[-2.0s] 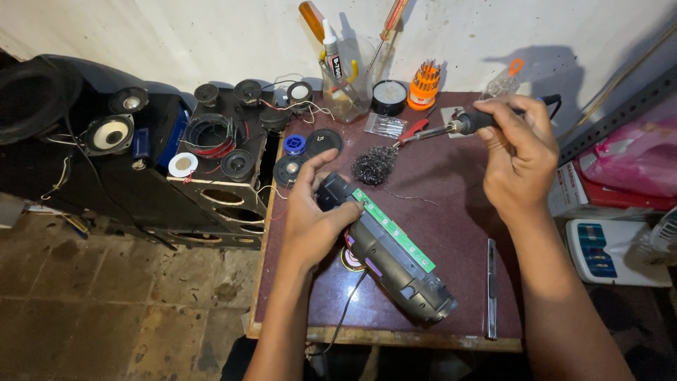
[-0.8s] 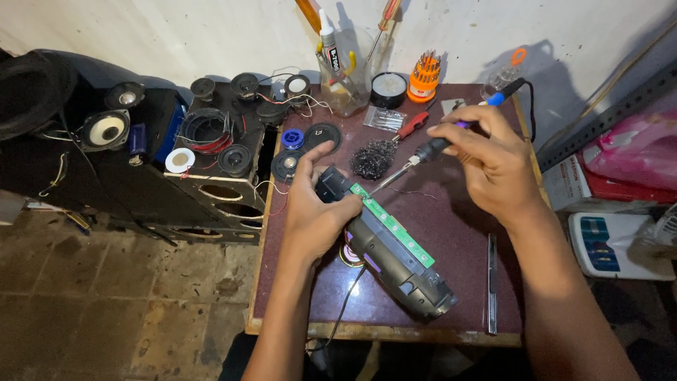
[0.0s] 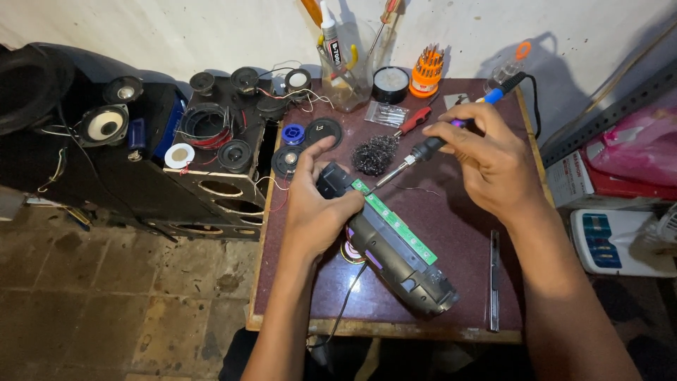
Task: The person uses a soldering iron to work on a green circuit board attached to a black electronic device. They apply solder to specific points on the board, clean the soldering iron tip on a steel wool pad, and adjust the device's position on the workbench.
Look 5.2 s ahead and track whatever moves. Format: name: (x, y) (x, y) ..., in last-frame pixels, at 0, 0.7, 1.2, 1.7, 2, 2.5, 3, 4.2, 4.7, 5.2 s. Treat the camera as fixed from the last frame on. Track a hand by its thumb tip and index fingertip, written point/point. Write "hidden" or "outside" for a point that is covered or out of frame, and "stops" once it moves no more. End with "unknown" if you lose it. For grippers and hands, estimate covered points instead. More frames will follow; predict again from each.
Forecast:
black and blue soldering iron: (437, 141) (437, 141) (436, 141) (442, 138) (439, 142) (439, 142) (439, 141) (439, 142) (445, 138) (454, 131)
right hand: (444, 134)/(424, 133) (447, 132)/(426, 133) (446, 133)/(425, 134) (452, 129)/(429, 130) (451, 133)/(432, 134) (454, 131)/(432, 135) (453, 132)/(431, 137) (453, 132)/(430, 137) (456, 130)/(434, 133) (458, 126)/(443, 125)

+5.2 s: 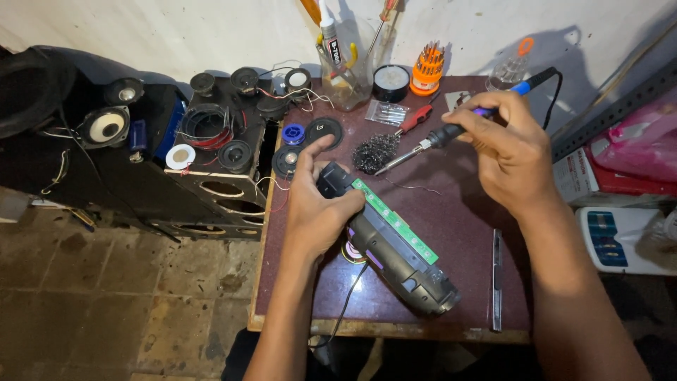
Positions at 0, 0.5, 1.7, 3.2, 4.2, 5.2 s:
black and blue soldering iron: (454, 129) (460, 125) (460, 124) (452, 131) (439, 141) (441, 140)
right hand: (458, 124)/(443, 123) (466, 121)/(450, 119) (469, 119)/(451, 117) (473, 125)/(444, 120) (472, 133)/(434, 125) (474, 132)/(436, 124)

